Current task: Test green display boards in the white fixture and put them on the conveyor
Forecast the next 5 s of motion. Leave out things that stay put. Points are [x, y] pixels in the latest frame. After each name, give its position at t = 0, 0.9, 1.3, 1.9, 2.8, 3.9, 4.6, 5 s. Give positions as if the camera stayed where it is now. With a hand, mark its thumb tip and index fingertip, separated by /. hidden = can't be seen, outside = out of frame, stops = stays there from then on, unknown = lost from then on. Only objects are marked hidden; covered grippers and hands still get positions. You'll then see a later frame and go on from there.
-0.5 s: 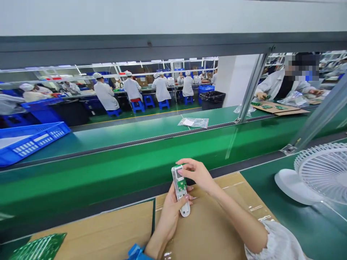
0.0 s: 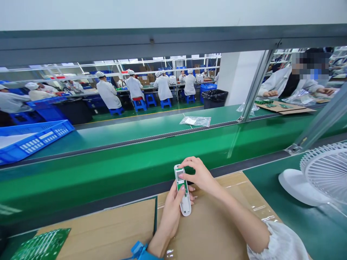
right hand: [181, 175]/[178, 169] [180, 182]/[175, 168] stops

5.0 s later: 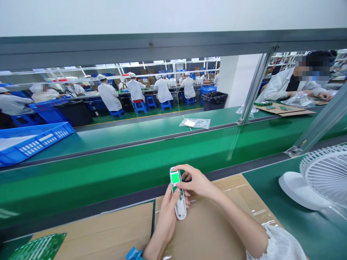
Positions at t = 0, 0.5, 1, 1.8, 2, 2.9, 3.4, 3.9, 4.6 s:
green display board: [176, 183] [176, 182] [176, 183] [178, 181] [184, 172] [212, 154] stops
left hand: [180, 186]/[179, 178] [180, 186]/[179, 178] [181, 186]/[179, 177] [183, 188]/[182, 182] [183, 189]/[179, 183] [186, 190]/[179, 182] stops
right hand: [178, 186]/[172, 172] [178, 186]/[173, 172] [178, 186]/[172, 172] [177, 184]/[174, 172] [183, 168]/[183, 164] [182, 180]/[177, 182] [182, 184]/[178, 186] stops

